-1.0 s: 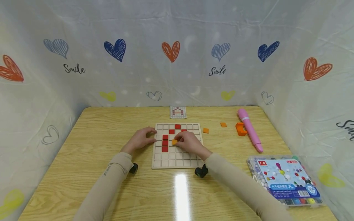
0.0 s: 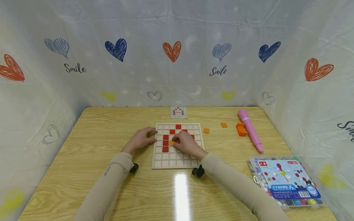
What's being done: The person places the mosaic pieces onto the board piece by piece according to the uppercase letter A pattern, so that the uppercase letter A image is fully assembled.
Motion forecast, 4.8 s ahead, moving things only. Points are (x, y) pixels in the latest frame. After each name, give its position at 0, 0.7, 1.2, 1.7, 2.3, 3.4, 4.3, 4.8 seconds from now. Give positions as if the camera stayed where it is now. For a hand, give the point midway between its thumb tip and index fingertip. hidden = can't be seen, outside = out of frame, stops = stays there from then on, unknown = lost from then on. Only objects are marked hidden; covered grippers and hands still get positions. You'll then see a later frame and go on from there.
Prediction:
orange square mosaic tile: (206, 131) (206, 131) (206, 131) (206, 131) (207, 131) (205, 133) (187, 141) (181, 143)
right hand: (171, 143) (202, 130) (211, 131) (207, 130) (205, 131) (203, 133) (185, 141) (181, 142)

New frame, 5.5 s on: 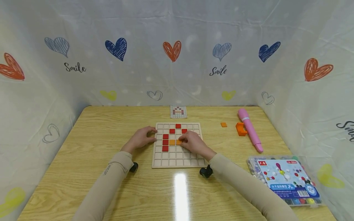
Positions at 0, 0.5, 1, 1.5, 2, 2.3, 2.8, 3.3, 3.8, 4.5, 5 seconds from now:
orange square mosaic tile: (224, 125) (224, 125) (224, 125) (224, 125) (224, 125) (224, 125) (223, 124) (223, 126) (223, 126) (213, 130) (203, 133)
right hand: (178, 142) (177, 142) (183, 135) (212, 126) (224, 128) (224, 126) (222, 125) (222, 126) (222, 126) (212, 129) (201, 134)

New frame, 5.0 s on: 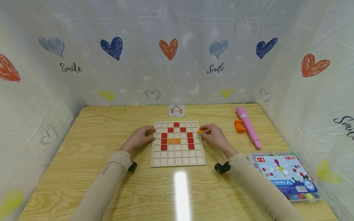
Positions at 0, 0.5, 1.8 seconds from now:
orange square mosaic tile: (201, 131) (191, 138) hidden
right hand: (199, 132) (189, 138) unknown

